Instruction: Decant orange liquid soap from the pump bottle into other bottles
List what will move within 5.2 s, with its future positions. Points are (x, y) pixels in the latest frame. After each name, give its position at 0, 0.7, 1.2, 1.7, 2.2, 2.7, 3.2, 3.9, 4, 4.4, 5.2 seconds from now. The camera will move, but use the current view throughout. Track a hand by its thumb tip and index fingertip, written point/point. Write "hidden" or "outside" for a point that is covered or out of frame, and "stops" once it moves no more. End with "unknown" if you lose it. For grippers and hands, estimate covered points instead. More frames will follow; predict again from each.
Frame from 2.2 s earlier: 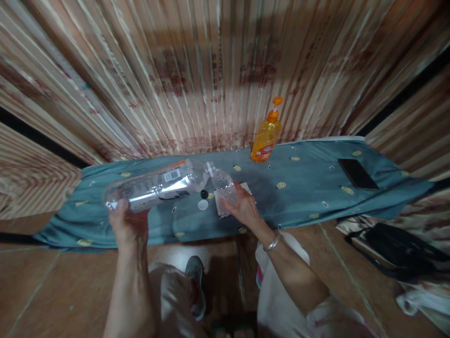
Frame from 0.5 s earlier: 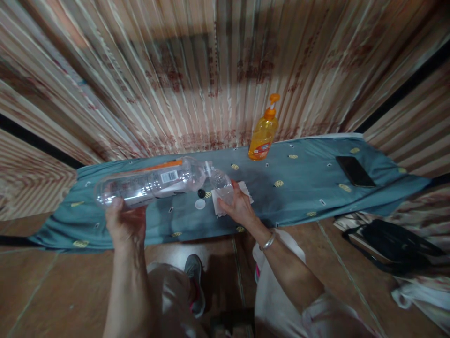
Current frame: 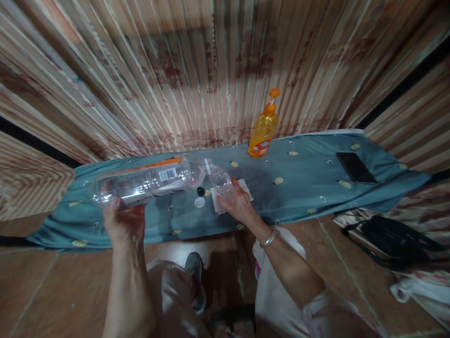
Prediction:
left hand: (125, 195)/(119, 183) (129, 195)/(123, 183) (130, 194)/(121, 181) (133, 194)/(129, 185) (128, 196)/(124, 186) (126, 198)/(122, 186) (128, 198)/(118, 185) (128, 199)/(119, 187) (128, 199)/(121, 187) (128, 199)/(120, 186) (126, 200)/(115, 188)

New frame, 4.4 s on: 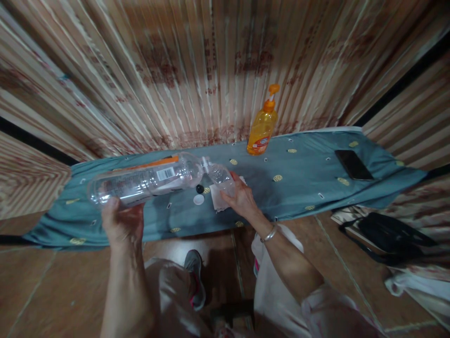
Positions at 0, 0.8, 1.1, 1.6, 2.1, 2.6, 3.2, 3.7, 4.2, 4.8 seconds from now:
left hand: (125, 195)/(117, 183) (123, 196)/(112, 185) (123, 197)/(112, 183) (123, 197)/(117, 186) (123, 198)/(121, 193) (123, 198)/(121, 193) (125, 197)/(119, 186) (123, 198)/(118, 187) (123, 198)/(119, 188) (123, 197)/(115, 184)

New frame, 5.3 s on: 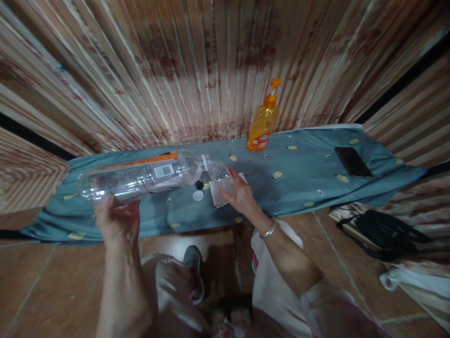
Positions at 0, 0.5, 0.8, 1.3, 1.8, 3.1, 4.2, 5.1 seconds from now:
left hand: (120, 193)/(109, 178) (118, 194)/(111, 182) (120, 193)/(110, 181) (119, 194)/(115, 186) (119, 194)/(110, 180) (118, 194)/(107, 179) (115, 196)/(107, 185) (116, 196)/(106, 186)

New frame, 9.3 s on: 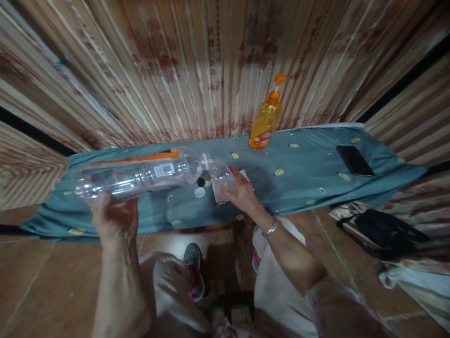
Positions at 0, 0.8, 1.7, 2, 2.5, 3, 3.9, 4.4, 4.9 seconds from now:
left hand: (117, 191)/(103, 174) (117, 190)/(100, 173) (116, 192)/(97, 172) (116, 192)/(98, 174) (116, 191)/(104, 176) (114, 191)/(99, 174) stops

